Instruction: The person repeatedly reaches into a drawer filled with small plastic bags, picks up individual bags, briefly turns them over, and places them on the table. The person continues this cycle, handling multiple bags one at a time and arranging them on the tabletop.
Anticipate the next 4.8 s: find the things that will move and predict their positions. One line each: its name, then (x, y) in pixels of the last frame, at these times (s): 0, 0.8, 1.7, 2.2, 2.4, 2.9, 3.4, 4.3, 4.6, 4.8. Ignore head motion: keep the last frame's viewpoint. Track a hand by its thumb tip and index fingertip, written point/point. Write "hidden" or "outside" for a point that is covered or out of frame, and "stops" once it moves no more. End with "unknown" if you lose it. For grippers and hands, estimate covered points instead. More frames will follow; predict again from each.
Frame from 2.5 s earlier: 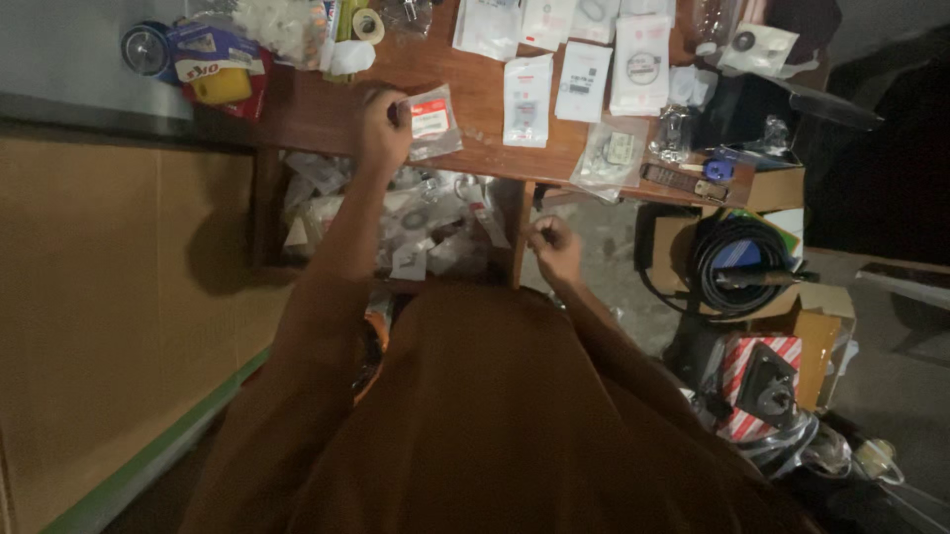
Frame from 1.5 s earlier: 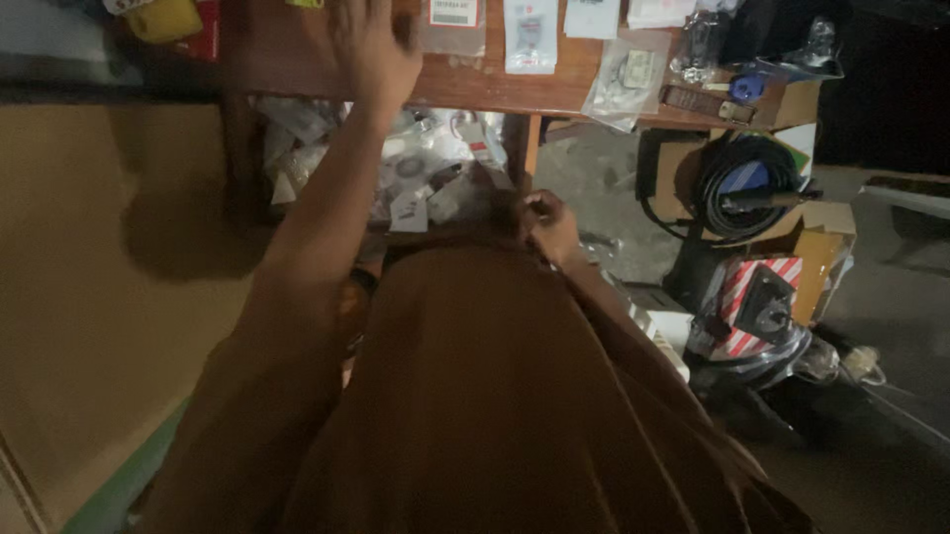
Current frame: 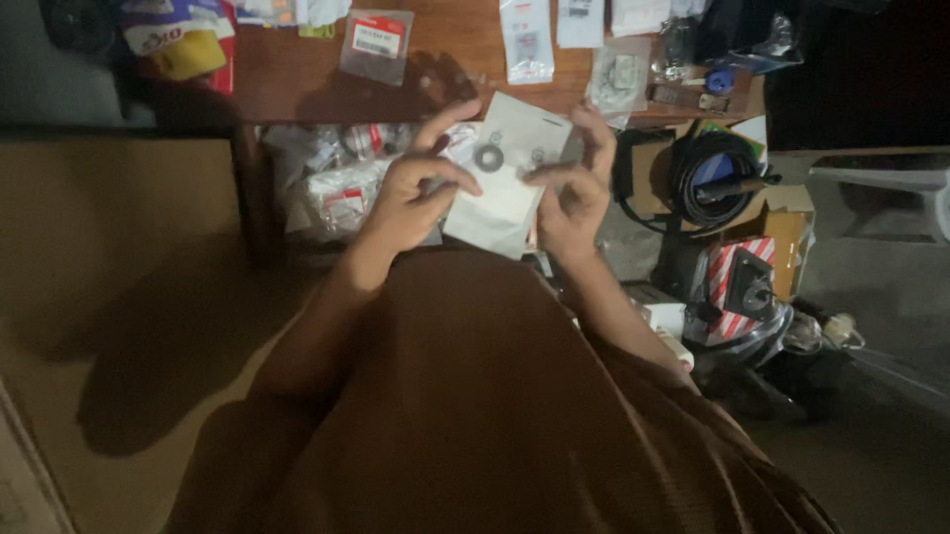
white seal packet with red label: (502, 175) (482, 173) (376, 204) (366, 209) (391, 196) (322, 163) (379, 191) (396, 193) hidden hidden
small white parts bag: hidden hidden (473, 157) (481, 161) (506, 164) (525, 170) (484, 179) hidden hidden hidden
left hand: (456, 195)/(473, 196) (467, 193)/(461, 190) (363, 210)/(358, 207) (362, 215)/(365, 215) (392, 212)/(394, 196) (335, 182)/(332, 170) (387, 200)/(377, 200) (394, 213)/(375, 189) (488, 208)/(477, 188) (416, 208)/(402, 195)
right hand: (530, 175)/(532, 183) (500, 196)/(499, 196) (461, 206)/(466, 181) (496, 176)/(487, 148) (526, 197)/(508, 168) (539, 187)/(531, 166) (473, 192)/(489, 153) (453, 190)/(460, 148) (459, 199)/(456, 170) (485, 205)/(474, 175)

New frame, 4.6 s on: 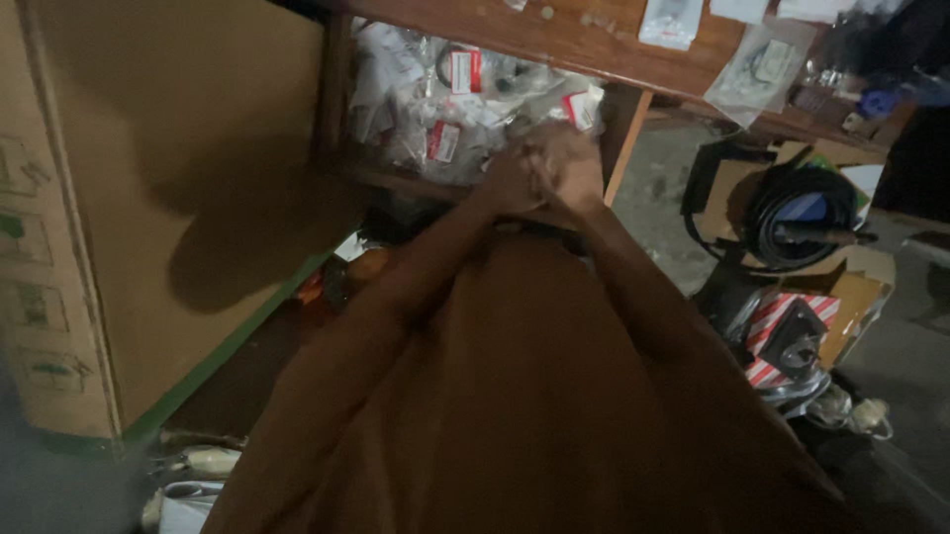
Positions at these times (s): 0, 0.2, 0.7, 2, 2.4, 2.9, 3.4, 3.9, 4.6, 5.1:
white seal packet with red label: hidden hidden hidden hidden hidden hidden (575, 112) (585, 133) (557, 135) (554, 130)
bunch of clear bags with black rings: hidden hidden hidden (426, 104) (406, 120) (371, 130) (395, 139) (420, 136) (386, 122) (379, 121)
left hand: (567, 174)/(561, 151) (491, 154)/(480, 137) (404, 117)/(386, 104) (426, 99)/(416, 76) (418, 110)/(412, 91) (331, 95)/(349, 93) (382, 138)/(386, 122) (406, 131)/(410, 121) (444, 101)/(448, 106) (441, 109)/(439, 110)
right hand: (537, 158)/(543, 126) (560, 174)/(558, 138) (481, 144)/(476, 113) (636, 138)/(644, 136) (618, 140)/(622, 152) (529, 204)/(539, 173) (579, 129)/(570, 125) (634, 133)/(566, 107) (568, 133)/(553, 125) (563, 139)/(560, 131)

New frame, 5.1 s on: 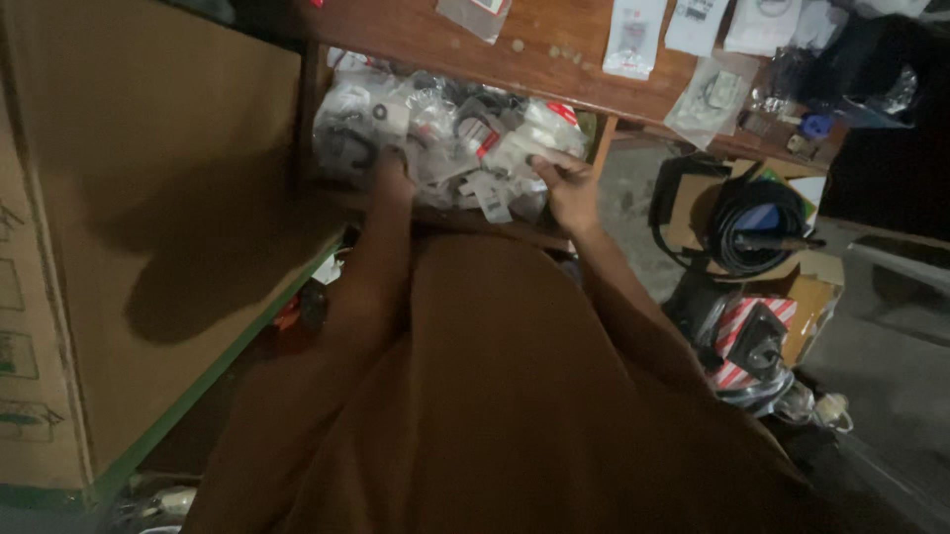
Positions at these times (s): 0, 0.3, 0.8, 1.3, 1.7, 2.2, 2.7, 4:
white seal packet with red label: (527, 151) (540, 173) (533, 137) (570, 83) (499, 88) (521, 79) (534, 65) (576, 44)
white seal packet with red label: (387, 117) (412, 137) (475, 165) (502, 177) (525, 187) (645, 98) (624, 160) (538, 87)
left hand: (417, 133)/(415, 133) (421, 163)/(416, 154) (439, 170)/(430, 166) (508, 106)/(507, 108) (498, 113)/(508, 122) (506, 80)/(522, 73) (526, 87)/(538, 87) (533, 119)/(546, 97)
right hand: (536, 160)/(533, 153) (582, 151)/(544, 146) (551, 160)/(558, 115) (586, 141)/(595, 140) (561, 206)/(562, 190) (652, 132)/(671, 110) (632, 147)/(634, 138) (620, 81)/(610, 74)

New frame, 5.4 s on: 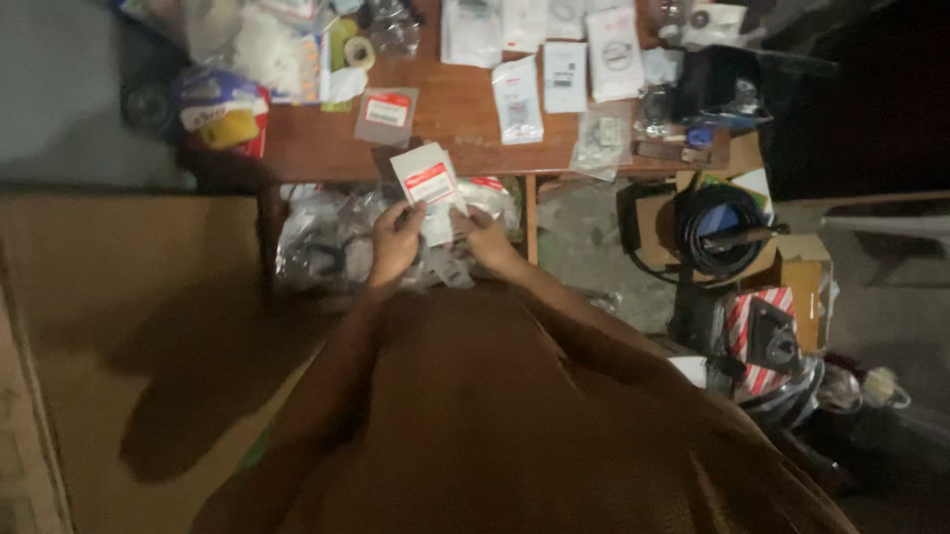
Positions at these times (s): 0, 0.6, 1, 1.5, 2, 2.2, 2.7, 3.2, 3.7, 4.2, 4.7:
white seal packet with red label: (429, 190) (459, 139) (468, 140) stops
bunch of clear bags with black rings: (327, 249) (327, 249) (327, 249) (345, 249) (346, 259) (340, 243) (348, 258) (351, 236) (356, 245) (345, 246) (326, 243)
left hand: (423, 205)/(426, 209) (446, 174)/(438, 176) (447, 159)/(446, 156) (292, 231)/(303, 243) (313, 248)/(307, 250) (380, 248)/(376, 244) (449, 220)/(450, 205) (396, 207)/(395, 210) (387, 259)/(380, 253) (342, 247)/(325, 234) (406, 237)/(365, 188)
right hand: (455, 215)/(448, 216) (473, 171)/(469, 181) (480, 168)/(475, 176) (463, 279)/(453, 248) (468, 280)/(468, 255) (475, 267)/(477, 249) (492, 224)/(476, 217) (479, 223)/(479, 215) (441, 274)/(440, 272) (475, 253)/(495, 199) (471, 280)/(459, 250)

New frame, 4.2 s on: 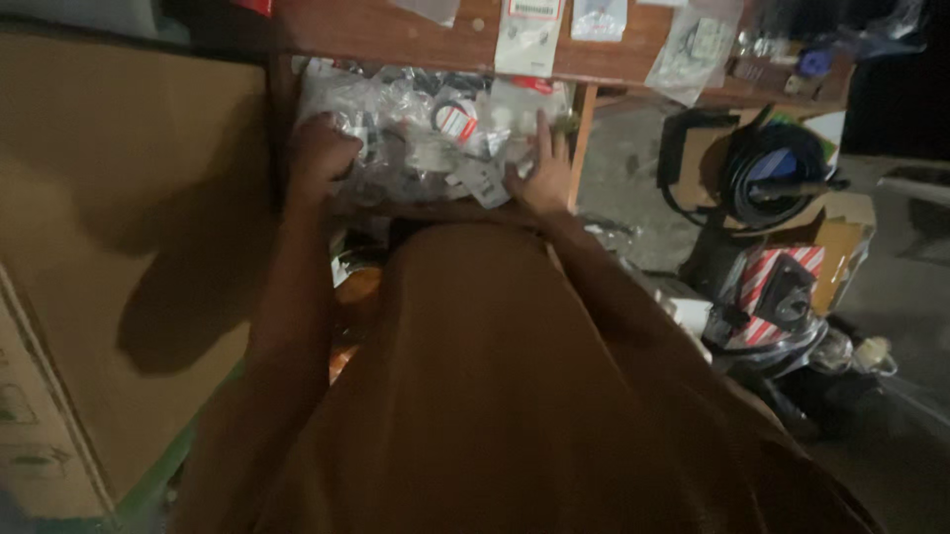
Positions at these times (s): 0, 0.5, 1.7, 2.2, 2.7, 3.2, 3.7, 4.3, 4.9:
bunch of clear bags with black rings: (364, 141) (342, 136) (342, 136) (342, 136) (342, 134) (334, 131) (339, 141) stops
white packet with red print and barcode: hidden hidden hidden hidden hidden hidden hidden (504, 138) (576, 57)
left hand: (359, 141)/(340, 122) (433, 139)/(392, 72) (449, 65)/(449, 57) (433, 98)/(424, 81) (411, 167)/(415, 128) (391, 136)/(378, 119) (429, 146)/(404, 99) (499, 147)/(497, 142) (551, 94)/(552, 83)
right hand: (508, 170)/(542, 108) (498, 199)/(489, 162) (491, 213)/(484, 174) (493, 204)/(486, 167) (467, 152)/(474, 114) (487, 102)/(511, 66) (495, 131)/(498, 117) (545, 143)/(538, 131) (596, 108)/(595, 103)

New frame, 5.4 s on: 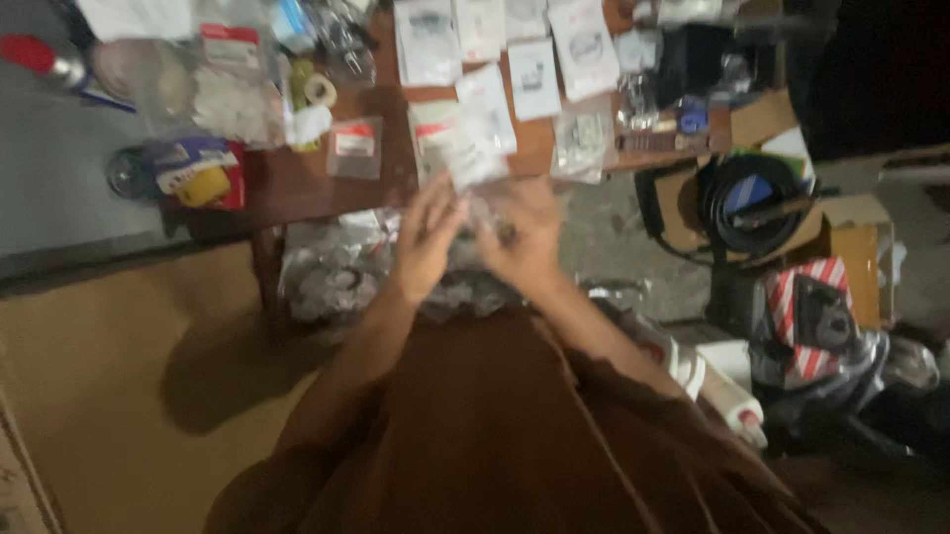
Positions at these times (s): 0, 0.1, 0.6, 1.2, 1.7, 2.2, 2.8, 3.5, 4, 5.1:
white packet with red print and barcode: (469, 148) (459, 143) (460, 142) outside outside hidden hidden hidden hidden hidden
left hand: (457, 203)/(451, 173) (443, 176)/(452, 164) (437, 165)/(451, 152) outside outside (504, 101)/(482, 108) (420, 280)/(418, 260) (411, 264)/(401, 249) (410, 257)/(391, 221) (384, 247)/(389, 235)
right hand: (479, 215)/(480, 203) (463, 229)/(463, 212) (492, 196)/(494, 191) (499, 214)/(496, 208) (495, 247)/(491, 245) (501, 226)/(485, 214) (461, 283)/(464, 262) (462, 237)/(456, 205) (472, 233)/(468, 210) (503, 191)/(489, 201)

